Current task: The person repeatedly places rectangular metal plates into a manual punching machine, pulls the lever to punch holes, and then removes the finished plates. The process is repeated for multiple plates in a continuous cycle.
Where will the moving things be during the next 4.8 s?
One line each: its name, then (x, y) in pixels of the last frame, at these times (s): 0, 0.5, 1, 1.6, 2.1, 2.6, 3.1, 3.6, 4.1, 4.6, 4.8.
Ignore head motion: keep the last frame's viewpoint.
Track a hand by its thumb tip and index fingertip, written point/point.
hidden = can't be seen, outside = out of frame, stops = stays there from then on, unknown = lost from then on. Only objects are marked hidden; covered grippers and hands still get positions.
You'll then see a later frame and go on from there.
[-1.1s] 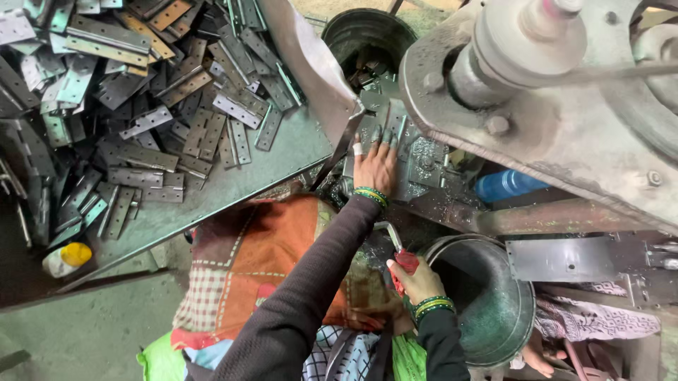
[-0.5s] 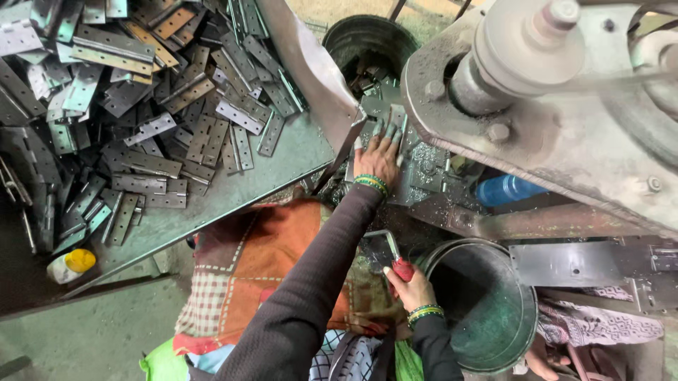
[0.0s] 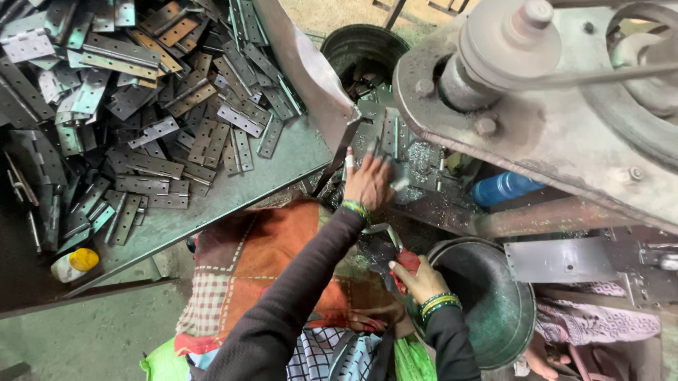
steel hinge plate: (393, 135) (392, 140) (394, 188) (392, 159) (390, 171) stops
left hand: (396, 190)/(386, 157) (401, 180)/(387, 139) (383, 215)/(385, 187) (416, 183)/(401, 164) (391, 193)/(385, 163) (388, 187)/(389, 165) (387, 192)/(386, 168) (386, 197)/(386, 178) stops
right hand: (393, 263)/(412, 263) (392, 267)/(408, 269) (392, 264)/(413, 270) (393, 267)/(413, 266) (394, 267)/(412, 265) (388, 269)/(397, 271) (384, 270)/(400, 267) (389, 270)/(401, 270) (390, 269)/(406, 271) (385, 267)/(390, 275) (394, 267)/(414, 266)

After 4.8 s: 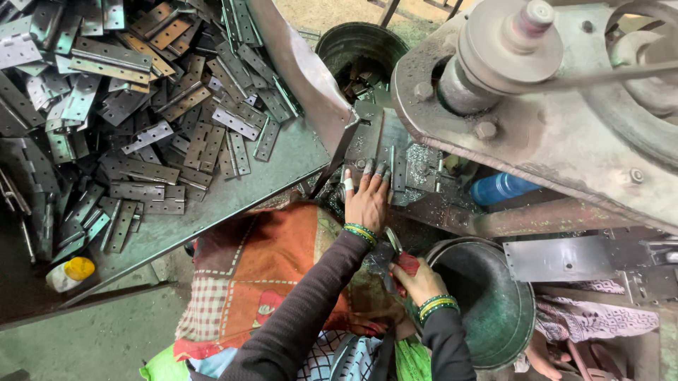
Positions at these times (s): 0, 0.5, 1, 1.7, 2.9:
right hand: (393, 267)/(413, 266) (386, 268)/(393, 274) (384, 272)/(395, 268) (383, 271)/(394, 268) (394, 265)/(417, 261)

